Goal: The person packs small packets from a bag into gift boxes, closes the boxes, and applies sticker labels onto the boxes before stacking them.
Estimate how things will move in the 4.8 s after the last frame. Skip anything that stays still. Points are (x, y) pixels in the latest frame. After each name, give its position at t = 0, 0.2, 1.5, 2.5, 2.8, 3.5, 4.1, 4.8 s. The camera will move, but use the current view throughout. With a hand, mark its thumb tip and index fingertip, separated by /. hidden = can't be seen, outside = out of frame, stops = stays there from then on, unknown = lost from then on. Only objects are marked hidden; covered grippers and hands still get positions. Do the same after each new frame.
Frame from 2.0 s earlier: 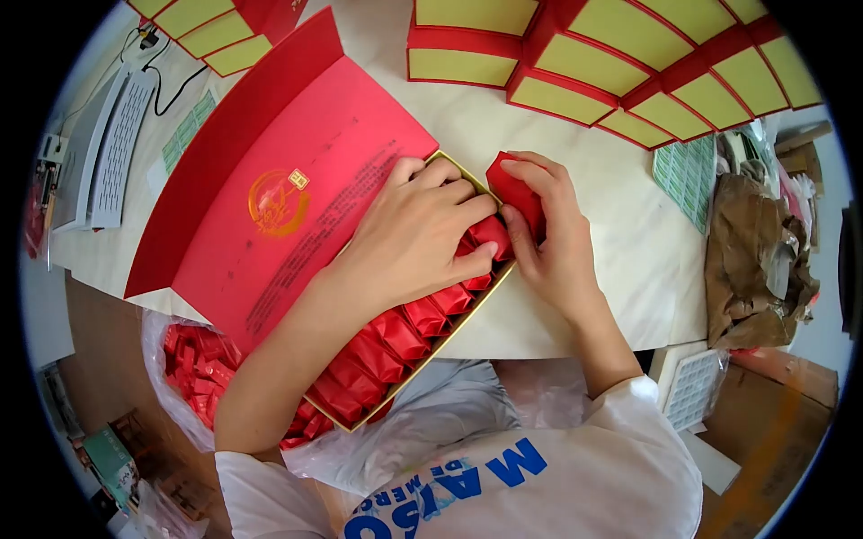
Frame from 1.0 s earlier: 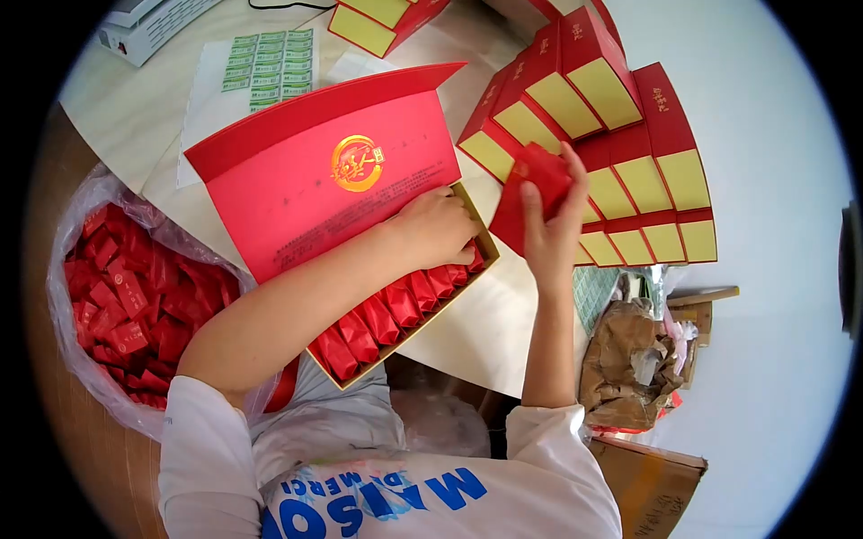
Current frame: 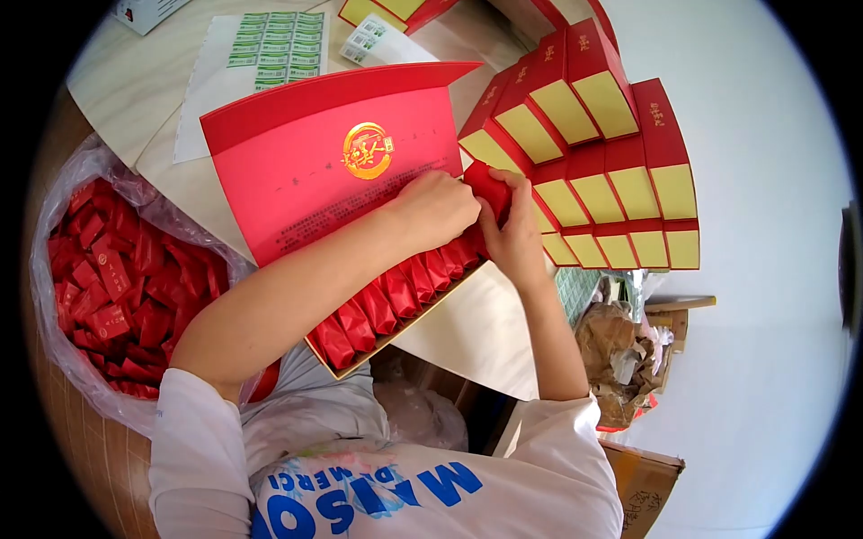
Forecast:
red gift box with hinged lid: (375, 232) (375, 232) (375, 232) (375, 232) (375, 232) (366, 209) (412, 205) (385, 205)
red foil packet: (487, 199) (487, 206) (471, 186) (458, 168) (449, 175) hidden hidden (474, 222)
left hand: (453, 222)/(441, 218) (449, 206)/(440, 206) (449, 181)/(442, 175) (457, 204)/(453, 192) (446, 162)/(474, 148) (461, 208)/(454, 179) (481, 247)/(484, 238) (393, 269)/(410, 215)
right hand: (482, 198)/(500, 172) (480, 185)/(492, 167) (481, 221)/(500, 182) (472, 200)/(479, 165) (449, 209)/(466, 170) (454, 251)/(455, 211) (488, 272)/(507, 240) (417, 260)/(443, 209)

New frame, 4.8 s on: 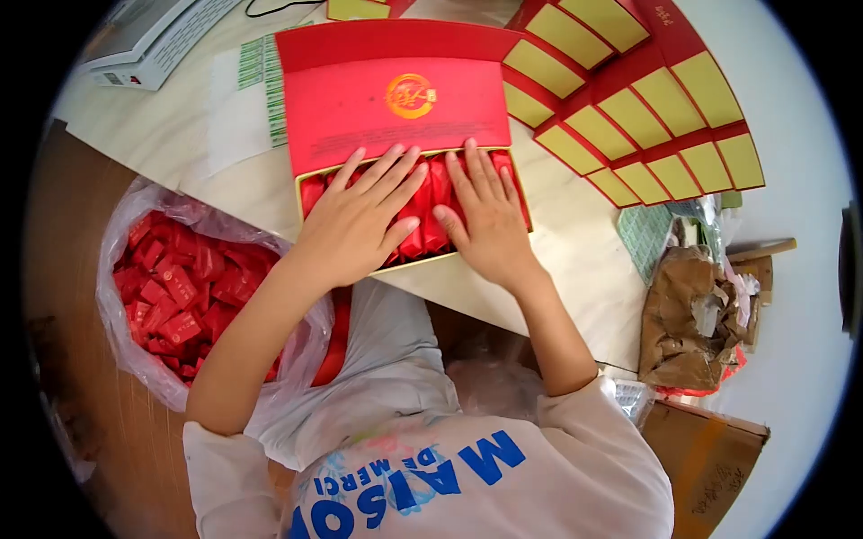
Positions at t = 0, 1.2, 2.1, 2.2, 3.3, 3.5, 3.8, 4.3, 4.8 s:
red gift box with hinged lid: (409, 168) (412, 148) (405, 149) (406, 153) (415, 159) (410, 159) (410, 159) (410, 159) (337, 187)
left hand: (411, 222)/(418, 166) (394, 239)/(404, 214) (484, 216)/(512, 173) (479, 212)/(507, 170) (388, 186)/(403, 146) (344, 176)/(358, 138) (359, 188)/(370, 146) (260, 187)/(250, 151) (216, 176)/(233, 161)
right hand: (438, 210)/(455, 155) (551, 184)/(540, 163) (540, 184)/(534, 166) (538, 186)/(535, 166) (615, 325)/(635, 311) (601, 313)/(620, 297) (603, 328)/(619, 314) (581, 285)/(594, 268) (461, 262)/(473, 228)

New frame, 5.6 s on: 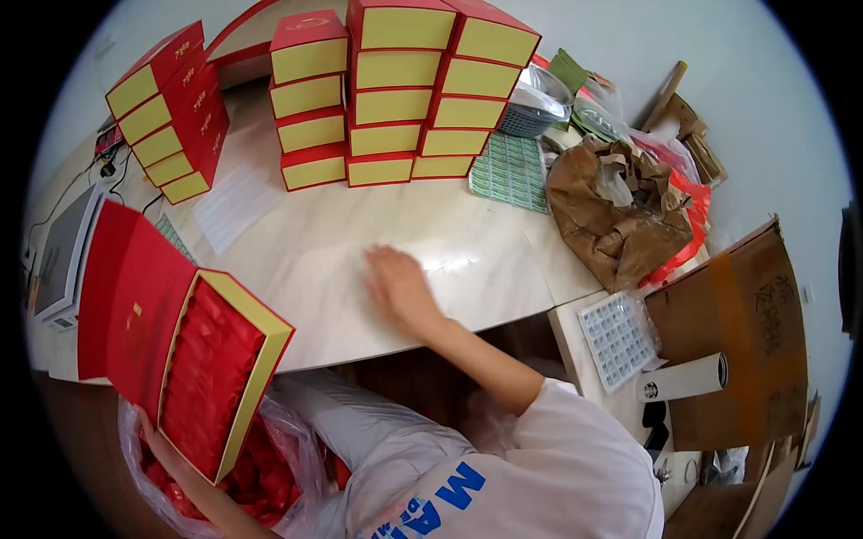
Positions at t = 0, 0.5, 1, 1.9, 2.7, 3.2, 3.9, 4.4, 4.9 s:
red gift box with hinged lid: (189, 353) (255, 284) (255, 281) (263, 272) (289, 304) (287, 302) (285, 299) (274, 289) (284, 281)
left hand: (133, 403)/(153, 388) (173, 305)/(191, 297) (168, 303)/(174, 296) (179, 320)/(188, 311) (175, 322)/(175, 310) unknown
right hand: (371, 282)/(372, 253) (507, 257)/(512, 240) (604, 210)/(621, 199) (595, 180)/(602, 183) (599, 178)/(603, 166) unknown

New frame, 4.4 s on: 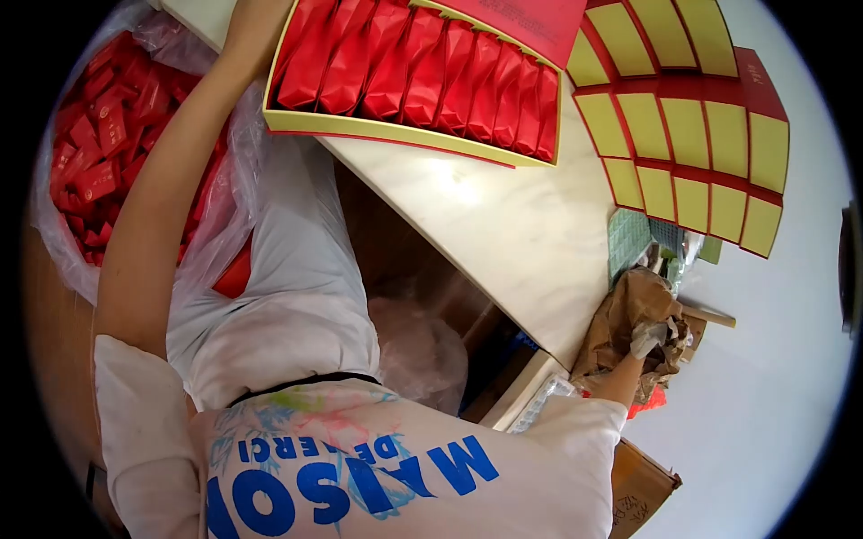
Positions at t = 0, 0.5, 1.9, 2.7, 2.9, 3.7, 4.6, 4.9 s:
red gift box with hinged lid: (425, 65) (431, 69) (435, 44) (426, 38) (423, 40) (424, 43) (439, 29) (438, 33)
stack of white liner sheets with red logo: hidden (702, 357) (600, 284) (619, 290) (615, 281) (606, 270) stops
translucent liner sheet with red logo: hidden hidden hidden hidden hidden (606, 256) (425, 68) (422, 66)
left hand: outside outside outside outside outside outside outside/(311, 0) outside/(311, 5)
right hand: (646, 327)/(649, 330) (707, 390)/(710, 383) (539, 266)/(567, 246) (581, 206)/(610, 215) (611, 224)/(625, 228) (627, 283)/(633, 280) (505, 33)/(497, 25) (498, 30)/(497, 20)

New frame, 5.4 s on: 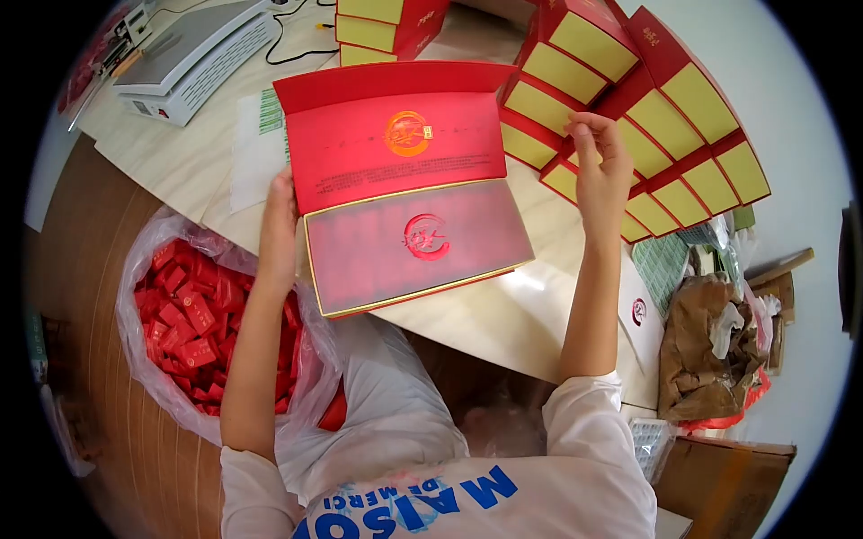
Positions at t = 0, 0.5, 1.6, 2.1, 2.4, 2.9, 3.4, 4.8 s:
red gift box with hinged lid: (410, 209) (422, 245) (365, 255) stops
white sheet of QR stickers: hidden (415, 112) (397, 104) (385, 98) (393, 98) (387, 94) (253, 371) (289, 404)
left hand: (273, 175)/(306, 158) (414, 292)/(410, 234) (283, 328)/(292, 316) (257, 360)/(261, 345) (253, 372)/(255, 359) (258, 383)/(259, 373) (159, 372)/(186, 324) (214, 400)/(239, 398)
right hand: (573, 126)/(569, 118) (631, 124)/(606, 118) (380, 156)/(389, 133) (414, 145)/(401, 118) (390, 149)/(402, 121) (391, 117)/(402, 110) (229, 357)/(210, 318) (244, 413)/(215, 400)

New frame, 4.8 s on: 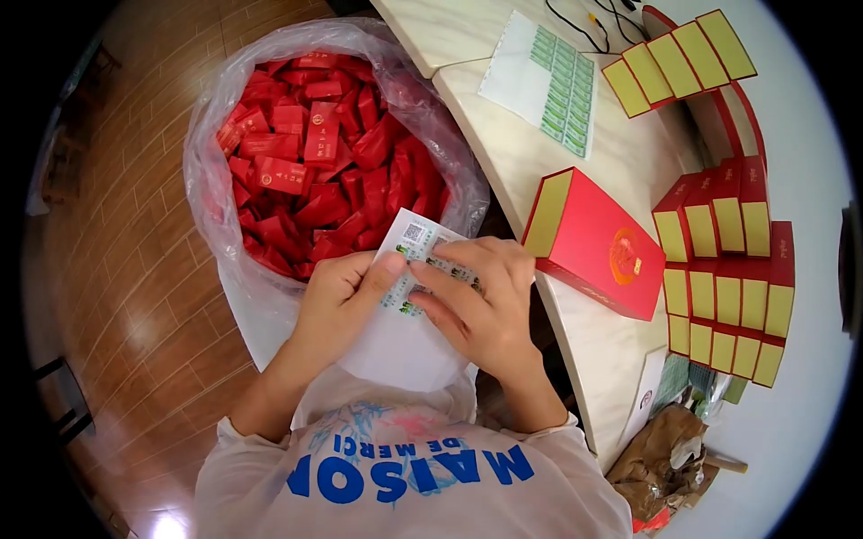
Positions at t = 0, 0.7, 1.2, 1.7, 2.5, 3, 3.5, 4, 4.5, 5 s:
red gift box with hinged lid: (596, 243) (596, 243) (595, 252) (576, 280) stops
white sheet of QR stickers: (411, 303) (405, 296) (411, 306) (472, 314) stops
QR sticker label: (402, 302) (560, 204) (623, 164) (585, 238) (563, 235) stops
left hand: (398, 261)/(411, 274) (386, 232)/(389, 247) (411, 247)/(402, 249) (507, 271)/(507, 254) (511, 250)/(524, 230) (510, 248)/(523, 234) (510, 245)/(523, 232) (504, 262)/(546, 247) (505, 260)/(549, 244) (509, 249)/(562, 225)
right hand: (424, 298)/(425, 268) (441, 326)/(446, 314) (599, 213)/(624, 179) (600, 237)/(601, 231) (577, 238)/(589, 198) (573, 242)/(589, 200) (570, 244)/(588, 202) (567, 247)/(584, 204) (566, 239)/(587, 195) (599, 232)/(605, 205)

